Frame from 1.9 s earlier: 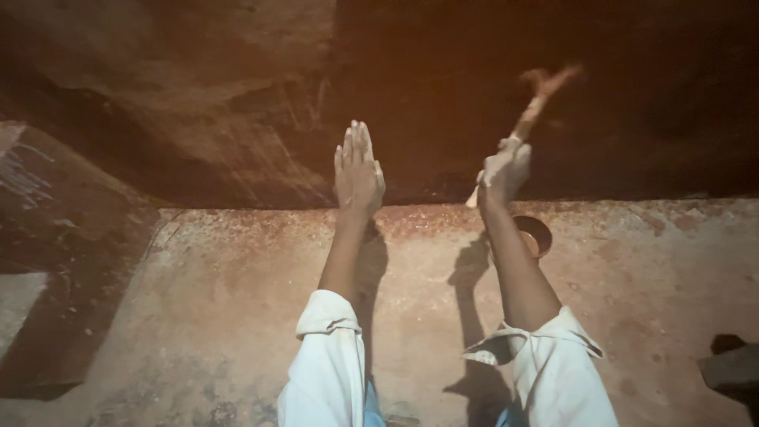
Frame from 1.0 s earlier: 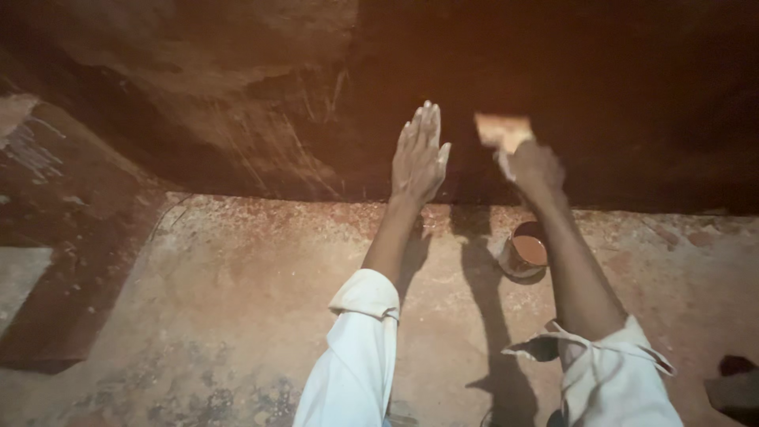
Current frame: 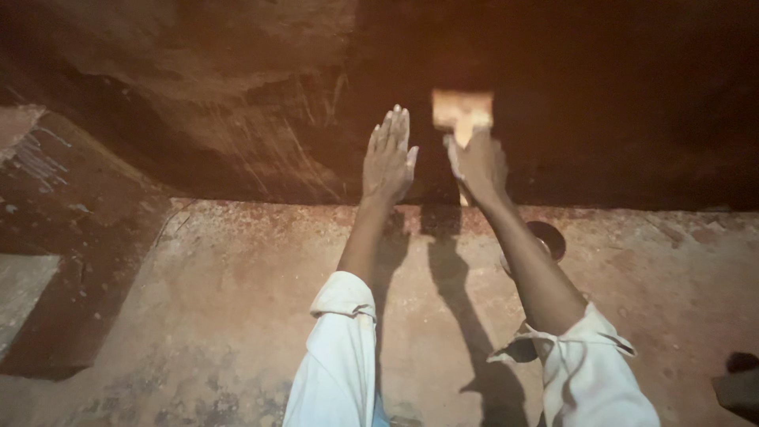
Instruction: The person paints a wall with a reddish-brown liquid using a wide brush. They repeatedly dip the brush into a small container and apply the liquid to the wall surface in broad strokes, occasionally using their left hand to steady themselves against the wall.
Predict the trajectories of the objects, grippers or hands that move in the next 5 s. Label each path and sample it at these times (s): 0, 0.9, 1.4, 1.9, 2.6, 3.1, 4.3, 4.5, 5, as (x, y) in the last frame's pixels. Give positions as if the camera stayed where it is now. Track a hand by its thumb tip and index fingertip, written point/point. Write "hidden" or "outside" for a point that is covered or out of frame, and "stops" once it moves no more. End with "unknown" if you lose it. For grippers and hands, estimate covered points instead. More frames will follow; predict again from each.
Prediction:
wide wooden paintbrush: (464, 119) (434, 135) (491, 103) (482, 124) (453, 176) (501, 64) (614, 107) (556, 169) (511, 90)
left hand: (416, 145)/(402, 110) (389, 153)/(377, 118) (423, 146)/(410, 110) (439, 144)/(423, 110) (418, 154)/(406, 120) (420, 153)/(407, 118) (431, 147)/(415, 111) (431, 145)/(416, 110) (435, 147)/(422, 110)
right hand: (449, 140)/(469, 139) (428, 149)/(422, 151) (475, 133)/(489, 138) (477, 137)/(471, 145) (445, 170)/(454, 181) (484, 87)/(496, 90) (595, 132)/(598, 133) (553, 181)/(565, 189) (495, 111)/(512, 124)

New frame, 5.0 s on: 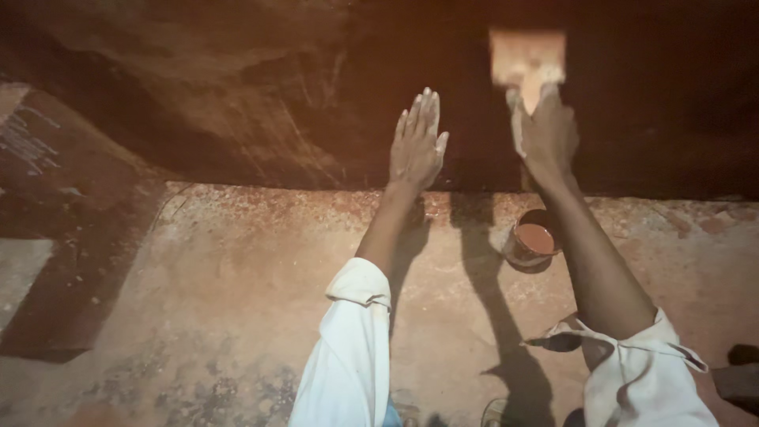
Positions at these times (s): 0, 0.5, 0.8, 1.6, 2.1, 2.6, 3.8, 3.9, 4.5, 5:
wide wooden paintbrush: (529, 74) (483, 156) (497, 125) (475, 164) (554, 33) (471, 173) (565, 87) (618, 30) (466, 179) (489, 37)
left hand: (445, 133)/(433, 94) (443, 132)/(428, 94) (440, 132)/(426, 95) (433, 135)/(418, 97) (431, 137)/(416, 101) (427, 136)/(412, 99) (428, 141)/(412, 105) (428, 141)/(412, 105) (419, 139)/(403, 104) (410, 148)/(397, 112)
right hand: (512, 96)/(528, 111) (478, 169)/(492, 187) (487, 134)/(496, 154) (481, 171)/(461, 156) (536, 24)/(533, 30) (476, 171)/(450, 166) (548, 98)/(549, 98) (589, 54)/(603, 61) (461, 177)/(445, 177) (472, 67)/(474, 78)

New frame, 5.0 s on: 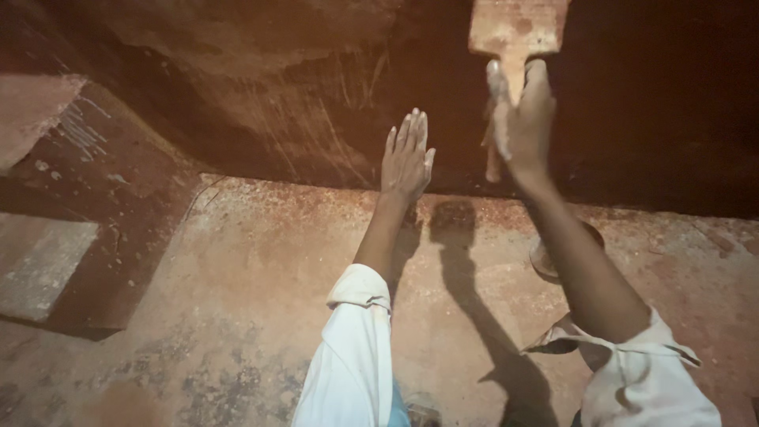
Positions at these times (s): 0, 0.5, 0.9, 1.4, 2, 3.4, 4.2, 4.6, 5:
wide wooden paintbrush: (515, 43) (469, 172) (520, 133) (629, 150) (485, 146) (536, 133) (513, 162) (521, 93) (507, 102)
left hand: (433, 150)/(421, 114) (426, 143)/(413, 109) (424, 136)/(412, 105) (432, 132)/(418, 99) (434, 125)/(417, 92) (447, 135)/(434, 101) stops
right hand: (495, 71)/(498, 83) (470, 190)/(467, 196) (510, 163)/(509, 160) (593, 143)/(588, 144) (485, 163)/(486, 165) (526, 148)/(542, 166) (514, 173)/(516, 188) (519, 112)/(526, 124) (496, 132)/(517, 135)

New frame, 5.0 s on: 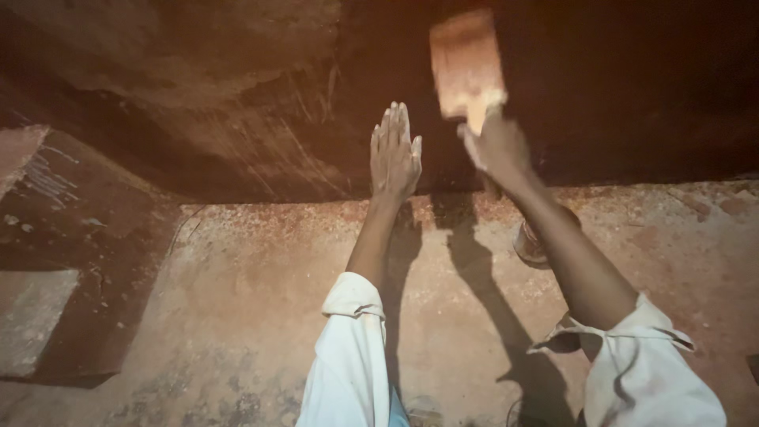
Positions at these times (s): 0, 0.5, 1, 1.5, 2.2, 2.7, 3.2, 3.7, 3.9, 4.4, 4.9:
wide wooden paintbrush: (472, 97) (458, 115) (446, 144) (463, 58) (547, 121) (473, 118) (643, 87) (545, 161) (548, 177) (561, 73) (491, 171)
left hand: (418, 138)/(401, 106) (415, 137)/(398, 105) (408, 136)/(391, 105) (406, 138)/(388, 107) (403, 136)/(384, 106) (385, 129)/(358, 102) (396, 130)/(372, 103) (404, 137)/(384, 106) (405, 138)/(385, 108) (411, 142)/(391, 112) (413, 144)/(393, 114)
right hand: (465, 129)/(486, 129) (449, 138)/(461, 145) (440, 165)/(445, 165) (450, 100)/(461, 101) (537, 127)/(530, 139) (466, 136)/(461, 142) (624, 111)/(611, 106) (544, 174)/(555, 186) (548, 183)/(561, 194) (541, 103)/(558, 109) (491, 178)/(500, 188)

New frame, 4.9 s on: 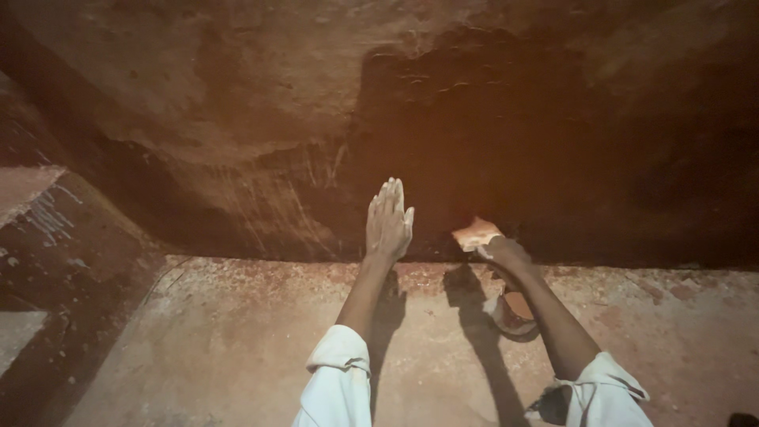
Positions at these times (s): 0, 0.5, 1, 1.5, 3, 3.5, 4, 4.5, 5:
wide wooden paintbrush: (479, 238) (472, 166) (447, 222) (457, 169) (444, 198) (429, 215) (428, 202) (474, 200) (503, 200)
left hand: (412, 208)/(396, 181) (412, 208)/(398, 180) (412, 207)/(398, 178) (407, 208)/(391, 179) (406, 203)/(391, 176) (400, 207)/(385, 181) stops
right hand: (479, 245)/(486, 254) (460, 185)/(464, 196) (443, 232)/(436, 235) (443, 187)/(449, 202) (433, 215)/(442, 223) (413, 229)/(417, 229) (418, 223)/(431, 222) (465, 223)/(462, 223) (486, 215)/(487, 212)

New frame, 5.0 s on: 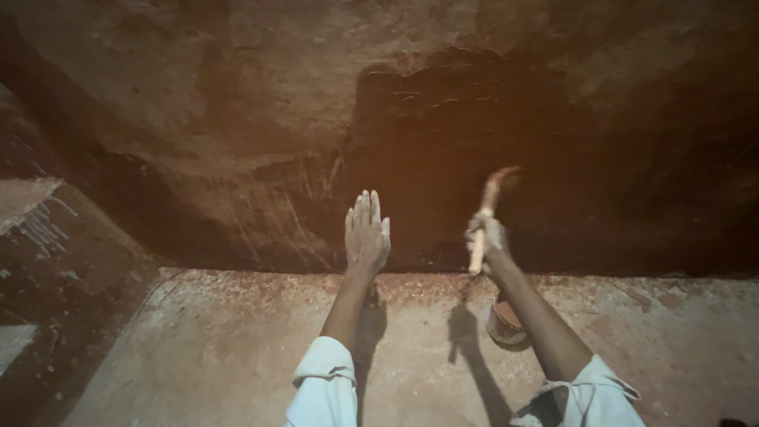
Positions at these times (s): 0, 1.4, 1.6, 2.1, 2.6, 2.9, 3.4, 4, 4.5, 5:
wide wooden paintbrush: (487, 209) (469, 236) (473, 183) (446, 236) (437, 215) (440, 180) (424, 239) (429, 182) (423, 229) (428, 194)
left hand: (386, 218)/(371, 192) (394, 220)/(380, 192) (392, 219)/(377, 192) (391, 221)/(378, 194) (392, 222)/(380, 195) (392, 222)/(378, 195) (392, 223)/(378, 195) (391, 229)/(377, 199) (389, 230)/(375, 200) (400, 224)/(396, 211)
right hand: (472, 224)/(472, 221) (462, 246)/(473, 247) (457, 209)/(474, 210) (438, 256)/(446, 254) (423, 234)/(444, 232) (425, 211)/(447, 210) (416, 254)/(421, 251) (415, 208)/(434, 212) (413, 238)/(412, 242) (431, 207)/(425, 223)

